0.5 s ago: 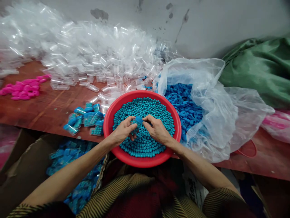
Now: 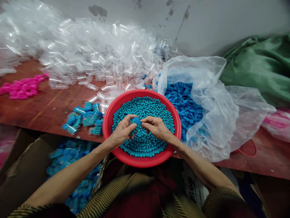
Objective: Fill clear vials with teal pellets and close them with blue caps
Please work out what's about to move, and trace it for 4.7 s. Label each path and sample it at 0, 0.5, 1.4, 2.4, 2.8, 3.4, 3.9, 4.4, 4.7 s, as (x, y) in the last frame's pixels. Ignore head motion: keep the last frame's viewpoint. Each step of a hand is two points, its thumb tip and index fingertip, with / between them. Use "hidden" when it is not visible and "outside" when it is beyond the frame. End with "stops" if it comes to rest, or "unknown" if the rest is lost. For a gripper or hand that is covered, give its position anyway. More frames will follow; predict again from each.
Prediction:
clear plastic vial: (135, 125) (134, 126) (136, 126) (78, 114) hidden hidden hidden hidden hidden
blue cap: (137, 121) (137, 122) (136, 122) (73, 112) hidden hidden hidden hidden hidden
bunch of filled blue-capped vials: (85, 118) (85, 118) (85, 118) (85, 118) (84, 125) (66, 153) hidden hidden hidden
filled blue-capped vial: hidden hidden hidden hidden hidden (95, 129) (94, 129) (84, 138) hidden
left hand: (140, 124)/(138, 119) (139, 123)/(138, 119) (143, 124)/(142, 121) (81, 114)/(79, 108) (98, 111)/(99, 108) (61, 144)/(67, 139) (90, 136)/(92, 129) (83, 149)/(90, 141) (92, 166)/(94, 160)
right hand: (142, 125)/(138, 125) (144, 126)/(139, 124) (132, 137)/(136, 117) (127, 128)/(124, 121) (99, 120)/(101, 122) (71, 151)/(69, 147) (103, 117)/(100, 117) (142, 117)/(141, 115) (143, 127)/(143, 124)

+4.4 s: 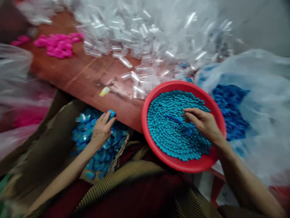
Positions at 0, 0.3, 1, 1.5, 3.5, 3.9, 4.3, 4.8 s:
handful of clear vials: hidden hidden hidden hidden (166, 69) (178, 60) (188, 80) (180, 101)
left hand: (110, 125)/(115, 119) (113, 142)/(114, 137) (115, 136)/(116, 130) (102, 133)/(102, 128) (165, 55)/(168, 63) (184, 40)/(181, 41) (192, 86)/(191, 68) (175, 98)/(179, 88)
right hand: (185, 115)/(181, 112) (179, 124)/(177, 121) (177, 123)/(176, 121) (159, 134)/(156, 132) unknown

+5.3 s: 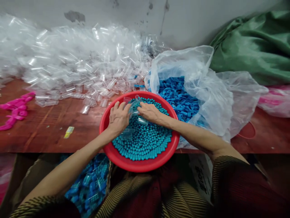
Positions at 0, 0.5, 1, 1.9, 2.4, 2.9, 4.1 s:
clear plastic vial: (128, 133) (128, 130) (131, 128) (147, 128) (150, 125) (148, 125) (145, 127)
blue cap: hidden hidden hidden (153, 112) (159, 111) (155, 115) (148, 125)
left hand: (131, 113)/(132, 105) (138, 136)/(138, 136) (141, 138)/(142, 135) (154, 128)/(150, 126) (160, 125)/(155, 124) (154, 128)/(150, 126) (150, 127)/(147, 120)
right hand: (139, 112)/(139, 112) (149, 123)/(151, 127) (149, 132)/(149, 133) (153, 112)/(153, 113) (157, 112)/(154, 109) (157, 118)/(151, 116) (155, 124)/(148, 116)

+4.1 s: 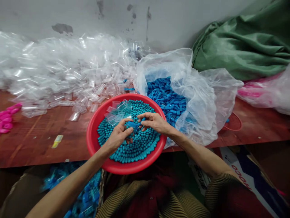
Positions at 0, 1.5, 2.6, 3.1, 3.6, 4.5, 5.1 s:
clear plastic vial: (130, 128) (78, 129) (84, 135) stops
blue cap: (132, 125) (80, 126) (84, 130) stops
clear plastic vial: hidden (118, 139) (126, 130) (126, 120) (123, 120) (126, 110) (133, 136)
left hand: (135, 128)/(133, 121) (83, 127)/(76, 118) (125, 130)/(121, 134) (127, 117)/(122, 122) (126, 103)/(127, 112) (132, 105)/(130, 106) (135, 138)/(131, 138)
right hand: (140, 124)/(134, 117) (137, 128)/(136, 125) (129, 134)/(129, 133) (128, 125)/(132, 126) (123, 121)/(124, 125) (134, 115)/(135, 118) (138, 125)/(139, 128)

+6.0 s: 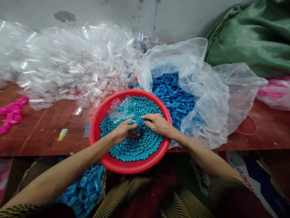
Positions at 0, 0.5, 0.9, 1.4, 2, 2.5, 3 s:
clear plastic vial: (135, 127) (135, 127) (133, 128) (130, 125) (130, 128) (128, 125) hidden
blue cap: (140, 121) (137, 122) (135, 122) (131, 122) (132, 124) (128, 122) hidden
left hand: (140, 124)/(137, 124) (139, 126)/(136, 125) (139, 125)/(137, 115) (136, 124)/(135, 117) (140, 128)/(139, 118) (135, 123)/(134, 118) unknown
right hand: (145, 122)/(140, 119) (141, 123)/(142, 125) (140, 123)/(141, 125) (142, 122)/(137, 118) (130, 140)/(131, 114) (129, 136)/(129, 111) (140, 126)/(136, 122)

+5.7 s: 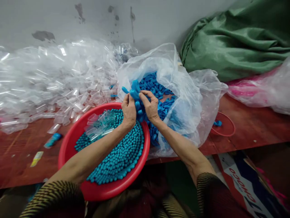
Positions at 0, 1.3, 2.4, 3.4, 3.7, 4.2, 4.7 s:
handful of blue caps: (137, 99) (127, 126) stops
clear plastic vial: hidden (91, 139) (104, 148) (102, 152) (114, 154) (114, 150) (106, 148)
right hand: (141, 94)/(139, 94) (109, 155)/(111, 157) (125, 147)/(121, 146) (125, 145)/(124, 144) (123, 142)/(119, 137) (126, 142)/(124, 140) (124, 143)/(126, 145)

